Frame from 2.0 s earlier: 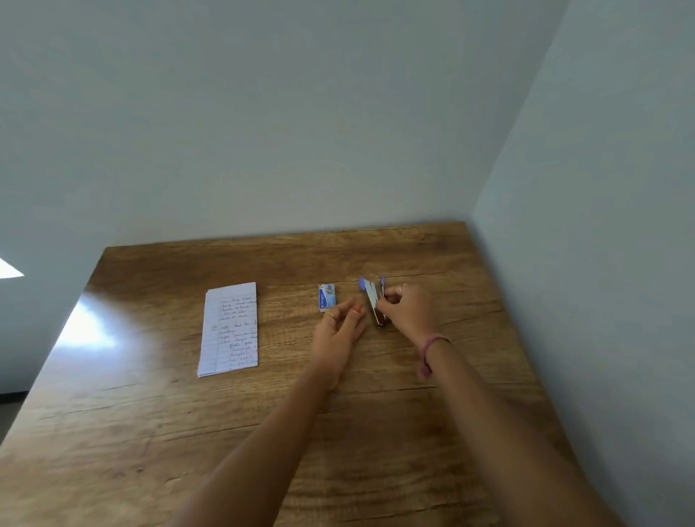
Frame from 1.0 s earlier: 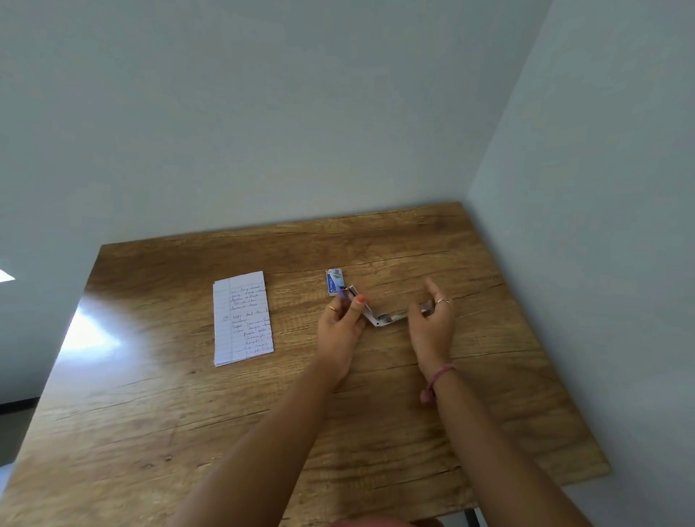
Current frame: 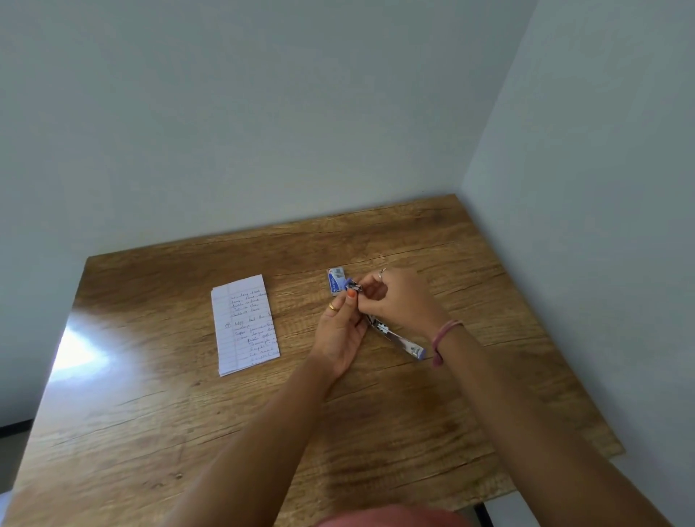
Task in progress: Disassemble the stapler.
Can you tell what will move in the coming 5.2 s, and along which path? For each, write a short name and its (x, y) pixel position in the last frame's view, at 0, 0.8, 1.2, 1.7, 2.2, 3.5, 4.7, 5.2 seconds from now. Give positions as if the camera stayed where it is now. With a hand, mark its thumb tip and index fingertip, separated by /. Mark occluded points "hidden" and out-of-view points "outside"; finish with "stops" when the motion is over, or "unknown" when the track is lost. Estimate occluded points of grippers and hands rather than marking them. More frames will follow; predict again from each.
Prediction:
silver and blue stapler: (380, 325) (380, 324) (358, 292) (360, 299) (371, 313) (384, 331) (373, 333) (371, 330)
left hand: (357, 293)/(370, 285) (352, 292)/(365, 284) (352, 292)/(361, 287) (345, 289)/(358, 287) (341, 290)/(349, 278) (365, 322)/(367, 314) (366, 317)/(378, 314) (366, 316)/(376, 313)
right hand: (352, 299)/(353, 296) (350, 298)/(356, 290) (347, 295)/(363, 293) (360, 302)/(363, 297) (412, 320)/(422, 291) (400, 301)/(405, 295) (370, 296)/(360, 301) (364, 286)/(360, 299)

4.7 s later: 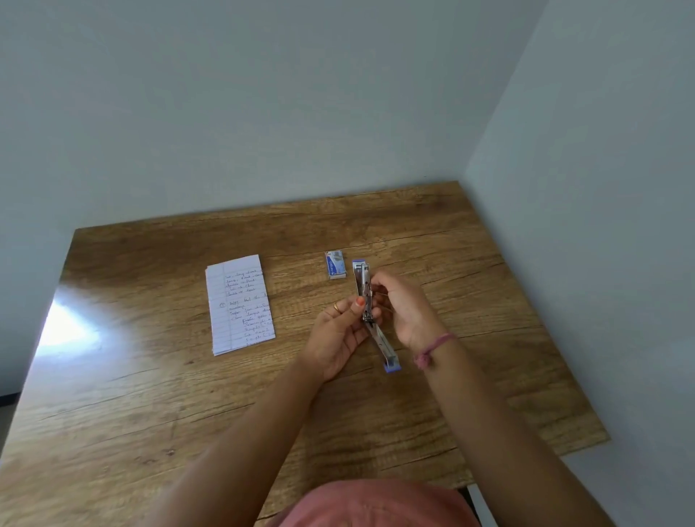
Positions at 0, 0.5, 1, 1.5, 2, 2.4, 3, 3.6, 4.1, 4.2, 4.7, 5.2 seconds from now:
silver and blue stapler: (371, 317) (370, 315) (372, 319) (368, 315) (365, 312) (362, 301) (358, 313) (366, 311) (353, 300) (352, 297) (353, 286) (350, 285)
left hand: (364, 301)/(377, 299) (364, 301)/(374, 298) (366, 302)/(377, 297) (362, 300)/(375, 296) (359, 299)/(373, 298) (359, 296)/(371, 294) (357, 298)/(371, 299) (363, 297)/(373, 302) (367, 287)/(362, 286) (369, 295)/(368, 283) (353, 288)/(362, 270) (351, 277)/(356, 280)
right hand: (370, 281)/(360, 285) (364, 271)/(360, 283) (368, 289)/(359, 285) (368, 298)/(360, 278) (366, 293)/(361, 289) (361, 304)/(356, 300) (403, 284)/(380, 246) (389, 302)/(374, 278) (393, 299)/(396, 274) (389, 299)/(395, 270) (387, 300)/(389, 270) (396, 288)/(388, 261)

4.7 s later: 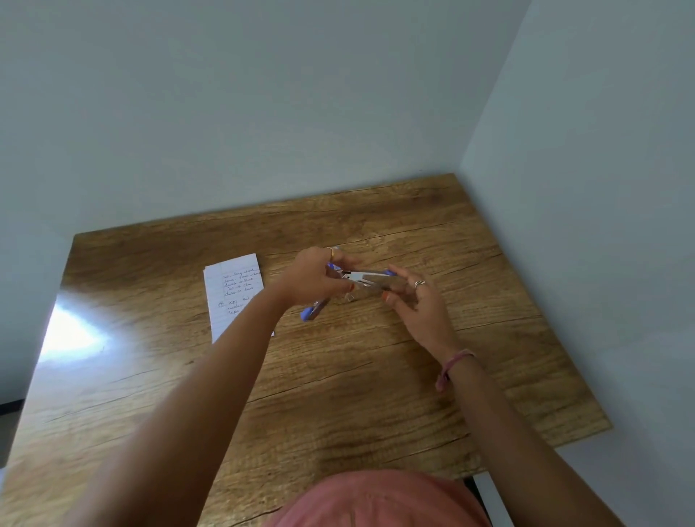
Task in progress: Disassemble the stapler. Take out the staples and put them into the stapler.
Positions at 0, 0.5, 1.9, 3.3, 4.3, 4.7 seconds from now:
silver and blue stapler: (350, 281) (346, 280) (386, 249) (374, 243) stops
small blue staple box: (331, 258) (331, 258) (331, 258) (331, 258) (322, 266) (315, 273)
left hand: (350, 283)/(359, 265) (347, 272)/(353, 276) (312, 281)/(318, 271) (328, 280)/(317, 267) (328, 281)/(312, 269) (322, 291)/(308, 277)
right hand: (385, 294)/(386, 264) (393, 282)/(384, 255) (398, 272)/(410, 269) (393, 271)/(402, 251) (319, 267)/(328, 263) (314, 272)/(321, 269)

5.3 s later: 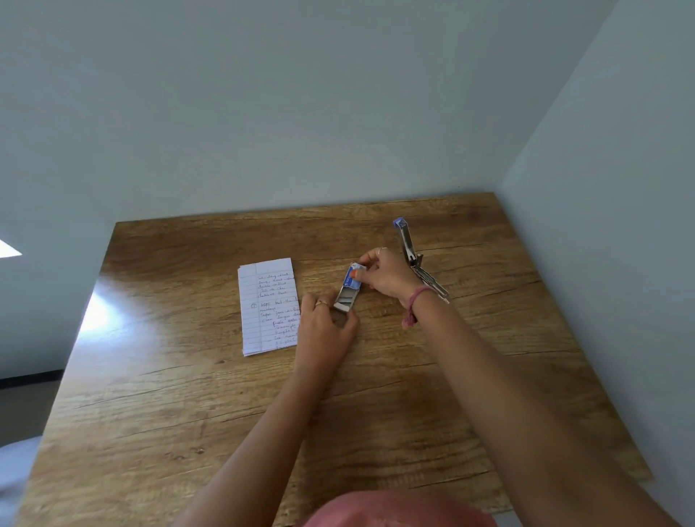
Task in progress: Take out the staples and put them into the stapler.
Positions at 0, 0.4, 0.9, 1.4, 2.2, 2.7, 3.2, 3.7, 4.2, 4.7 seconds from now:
small blue staple box: (351, 286) (342, 302) (350, 286) (351, 286) (349, 286) (349, 286) (344, 291) (339, 293) stops
strip of metal staples: hidden hidden hidden (389, 336) (389, 336) (389, 336) (389, 336) (389, 336) (387, 337) (405, 320)
left hand: (353, 311)/(333, 286) (353, 311)/(334, 287) (353, 309)/(333, 289) (352, 311)/(331, 288) (353, 311)/(333, 286) (352, 311)/(332, 286) (347, 308)/(328, 288) (346, 309)/(329, 296) (355, 304)/(324, 283) (388, 267)/(366, 232)
right hand: (350, 273)/(357, 267) (336, 293)/(341, 289) (358, 294)/(363, 296) (387, 321)/(385, 317) (357, 292)/(357, 295) (362, 263)/(355, 261) (351, 273)/(345, 268) (350, 287)/(340, 270) (388, 338)/(384, 322) (406, 324)/(403, 318)

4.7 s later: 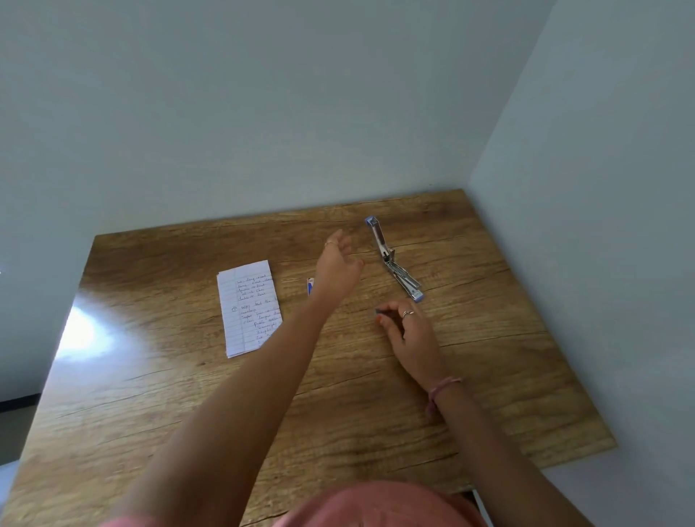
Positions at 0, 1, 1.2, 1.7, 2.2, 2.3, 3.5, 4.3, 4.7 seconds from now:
silver and blue stapler: (390, 260) (391, 277) (390, 283) (388, 279) stops
strip of metal staples: (381, 312) (418, 316) (428, 299) (403, 285) (398, 284) (398, 283) hidden hidden hidden
left hand: (362, 261)/(340, 230) (374, 276)/(372, 258) (373, 286)/(370, 265) (371, 286)/(370, 264) (369, 281)/(371, 261) stops
right hand: (381, 315)/(378, 309) (417, 318)/(430, 308) (421, 307)/(429, 292) (402, 288)/(398, 271) (399, 285)/(395, 267) (399, 285)/(394, 269) (419, 280)/(397, 276) (454, 272)/(425, 277) (423, 269)/(381, 261)

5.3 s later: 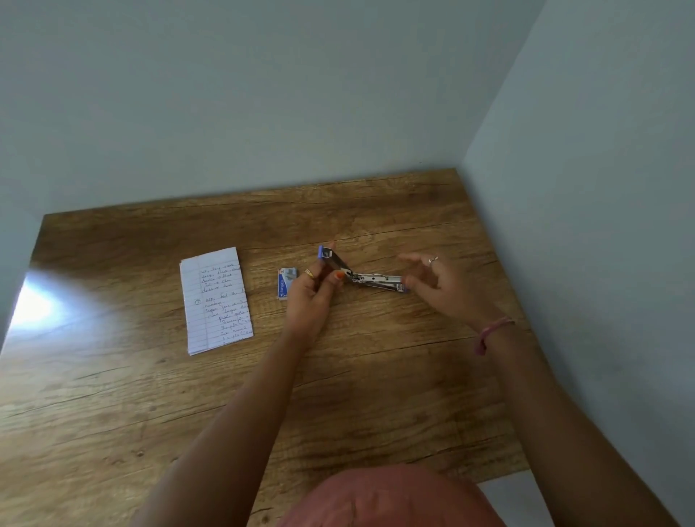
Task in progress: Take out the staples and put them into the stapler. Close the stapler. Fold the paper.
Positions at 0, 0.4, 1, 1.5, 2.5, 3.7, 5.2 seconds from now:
silver and blue stapler: (358, 277) (360, 284) (373, 292) (365, 302) (342, 311) (331, 270) (333, 288)
left hand: (339, 271)/(344, 250) (342, 273)/(348, 256) (378, 301)/(370, 272) (367, 306)/(372, 295) (348, 309)/(352, 302) (204, 297)/(165, 302) (203, 290)/(179, 288)
right hand: (403, 282)/(397, 256) (388, 297)/(393, 283) (387, 290)/(399, 267) (366, 271)/(343, 279) (343, 276)/(326, 283) (318, 262)/(341, 273) (232, 281)/(233, 279)

